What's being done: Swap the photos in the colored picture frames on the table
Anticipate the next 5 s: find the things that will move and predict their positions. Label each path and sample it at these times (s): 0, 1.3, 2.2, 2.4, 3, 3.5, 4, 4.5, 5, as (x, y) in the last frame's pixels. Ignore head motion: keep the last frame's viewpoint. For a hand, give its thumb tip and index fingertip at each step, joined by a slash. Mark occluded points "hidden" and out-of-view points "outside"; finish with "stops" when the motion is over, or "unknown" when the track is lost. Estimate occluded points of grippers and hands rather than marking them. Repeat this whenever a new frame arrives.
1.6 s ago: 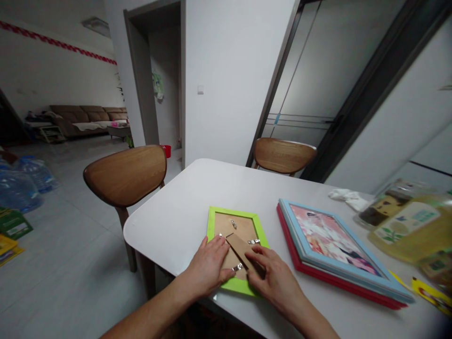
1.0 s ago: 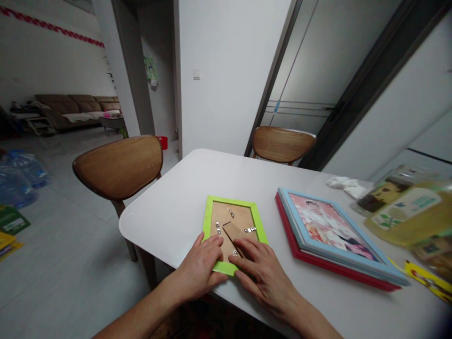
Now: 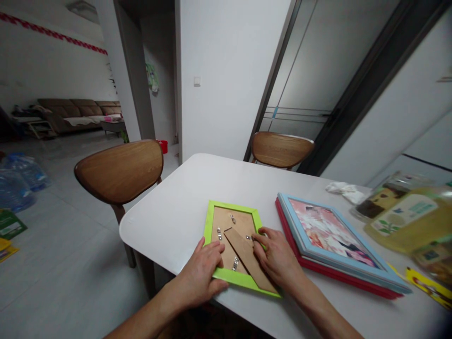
lime green picture frame: (237, 243) (236, 244) (236, 243) (235, 245) (289, 212) (362, 226) (338, 227) (254, 185) (268, 193)
brown backing board with stand: (237, 243) (236, 244) (236, 244) (236, 245) (274, 208) hidden hidden hidden hidden
photo of woman in pale dress with paper insert: hidden hidden hidden hidden hidden (369, 224) (342, 226) (256, 183) (273, 186)
light blue picture frame: (330, 234) (330, 234) (330, 234) (330, 234) (330, 234) (330, 234) (327, 259) (249, 205) (247, 188)
red picture frame: (322, 268) (322, 268) (322, 268) (322, 268) (322, 268) (322, 268) (322, 266) (249, 210) (251, 210)
left hand: (225, 288)/(224, 271) (225, 288)/(225, 272) (225, 289)/(224, 271) (225, 290)/(223, 271) (275, 260)/(266, 243) (323, 230)/(309, 215) (308, 241)/(298, 226) (237, 191)/(235, 191) (253, 168)/(239, 147)
right hand: (254, 240)/(248, 235) (235, 217)/(229, 218) (230, 207)/(229, 210) (237, 206)/(236, 211) (268, 232)/(258, 225) (382, 230)/(371, 216) (375, 253)/(357, 245) (271, 196)/(268, 193) (278, 169)/(295, 138)

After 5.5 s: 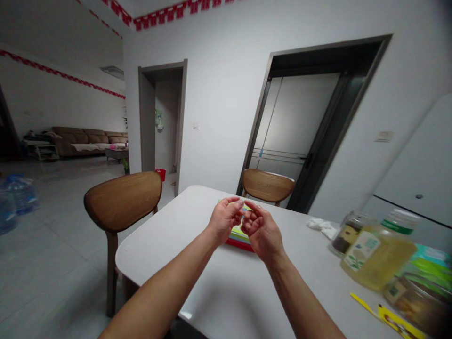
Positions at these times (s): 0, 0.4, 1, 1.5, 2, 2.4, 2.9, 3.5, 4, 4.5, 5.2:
lime green picture frame: (239, 229) (239, 229) (236, 225) (257, 281) (232, 293) (233, 292) (230, 291) (230, 294) (229, 292) (229, 294) (230, 286)
brown backing board with stand: hidden hidden hidden (255, 278) (232, 292) (233, 291) (230, 290) (229, 293) (224, 295) (225, 296) (228, 283)
left hand: (242, 198)/(240, 197) (223, 193)/(233, 220) (224, 232)/(224, 236) (276, 335)/(282, 307) outside (224, 295)/(226, 270) (212, 285)/(212, 260) (209, 286)/(211, 260) (207, 284)/(211, 260) (205, 281)/(211, 260) (206, 279)/(211, 258)
right hand: (256, 206)/(249, 202) (254, 199)/(250, 225) (231, 247)/(227, 240) (286, 272)/(280, 256) (258, 295)/(257, 275) (256, 294)/(251, 276) (252, 284)/(246, 280) (227, 255)/(225, 256) (215, 272)/(213, 269) (221, 280)/(214, 275) (231, 302)/(227, 287)

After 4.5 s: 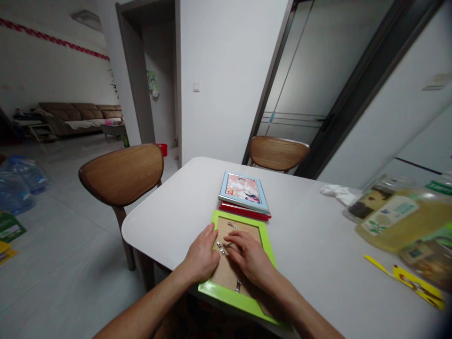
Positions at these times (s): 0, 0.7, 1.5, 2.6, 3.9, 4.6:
lime green picture frame: (240, 264) (240, 256) (250, 262) (262, 266) (263, 270) (267, 267)
brown backing board with stand: (236, 266) (241, 254) (212, 236) (193, 242) stops
photo of woman in pale dress with paper insert: hidden hidden (252, 255) hidden (225, 255) (206, 220)
left hand: (214, 251)/(219, 231) (215, 249)/(219, 229) (199, 223)/(199, 223) unknown
right hand: (230, 250)/(223, 245) (241, 270)/(237, 256) (256, 245)/(255, 231) (276, 239)/(278, 215) (295, 261)/(292, 255) (244, 255)/(236, 249)

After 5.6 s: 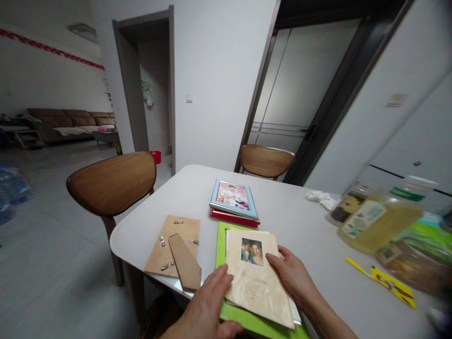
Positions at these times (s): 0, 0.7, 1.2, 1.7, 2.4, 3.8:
lime green picture frame: (254, 277) (253, 273) (248, 270) (248, 270) (253, 276) (232, 258)
brown backing board with stand: (174, 246) (174, 246) (169, 245) (183, 244) (255, 273) (231, 254)
photo of woman in pale dress with paper insert: (257, 273) (252, 271) (249, 268) (249, 268) hidden hidden
left hand: (232, 329)/(231, 279) outside/(249, 295) (176, 291)/(179, 258) (179, 278)/(182, 256) outside/(248, 295) (219, 304)/(218, 290)
right hand: (264, 252)/(263, 245) (261, 257)/(263, 249) (202, 268)/(202, 252) (208, 273)/(201, 247) (283, 310)/(273, 289) (250, 260)/(246, 254)

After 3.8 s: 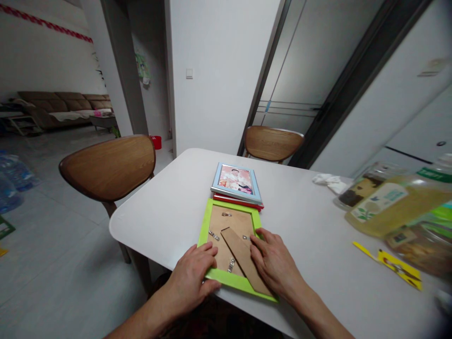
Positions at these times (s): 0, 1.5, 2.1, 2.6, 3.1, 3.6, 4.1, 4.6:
lime green picture frame: (234, 243) (231, 244) (234, 247) (324, 254) (337, 250) (315, 239) (315, 247) (315, 247)
brown backing board with stand: (234, 243) (233, 244) (234, 245) (301, 239) hidden hidden hidden hidden
photo of woman in pale dress with paper insert: hidden hidden hidden hidden (339, 249) (314, 237) (316, 246) (316, 246)
light blue picture frame: (236, 182) (236, 182) (236, 182) (236, 182) (236, 182) (236, 182) (232, 188) (255, 236)
left hand: (219, 287)/(218, 274) (218, 287)/(218, 271) (216, 286)/(219, 262) (302, 305)/(270, 247) (304, 262)/(303, 239) (260, 223)/(254, 205) (222, 200)/(221, 202) (242, 284)/(258, 253)
right hand: (252, 244)/(248, 239) (226, 208)/(228, 212) (268, 219)/(264, 215) (293, 251)/(274, 242) (354, 242)/(346, 234) (302, 216)/(301, 209) (224, 206)/(221, 200) (300, 214)/(284, 198)

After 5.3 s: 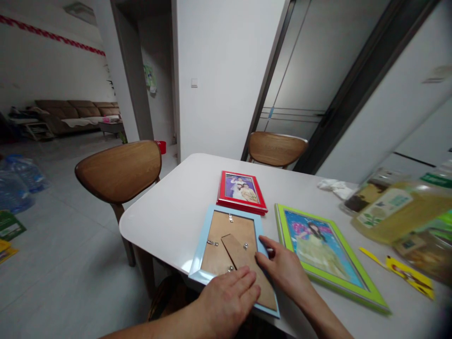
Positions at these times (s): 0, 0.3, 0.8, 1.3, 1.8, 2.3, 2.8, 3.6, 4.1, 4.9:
light blue picture frame: (233, 254) (231, 254) (227, 251) (229, 251) (228, 249) (228, 249) (231, 253) (235, 251) (239, 267) (239, 253)
brown backing board with stand: (233, 252) (233, 252) (227, 244) (229, 251) (226, 245) (228, 244) (229, 253) (234, 249) (231, 235) (182, 230)
left hand: (254, 306)/(264, 290) (235, 284)/(239, 261) (233, 286)/(251, 260) (220, 284)/(222, 254) (216, 302)/(213, 278) (221, 301)/(214, 278) (222, 303)/(216, 277) (229, 303)/(223, 277) (216, 239)/(211, 223) (167, 222)/(164, 212)
right hand: (259, 251)/(259, 236) (251, 254)/(247, 242) (242, 254)/(238, 250) (247, 242)/(243, 240) (219, 270)/(216, 274) (210, 241)/(207, 241) (221, 226)/(220, 227) (234, 252)/(235, 235) (237, 240)/(235, 227) (265, 249)/(267, 229)

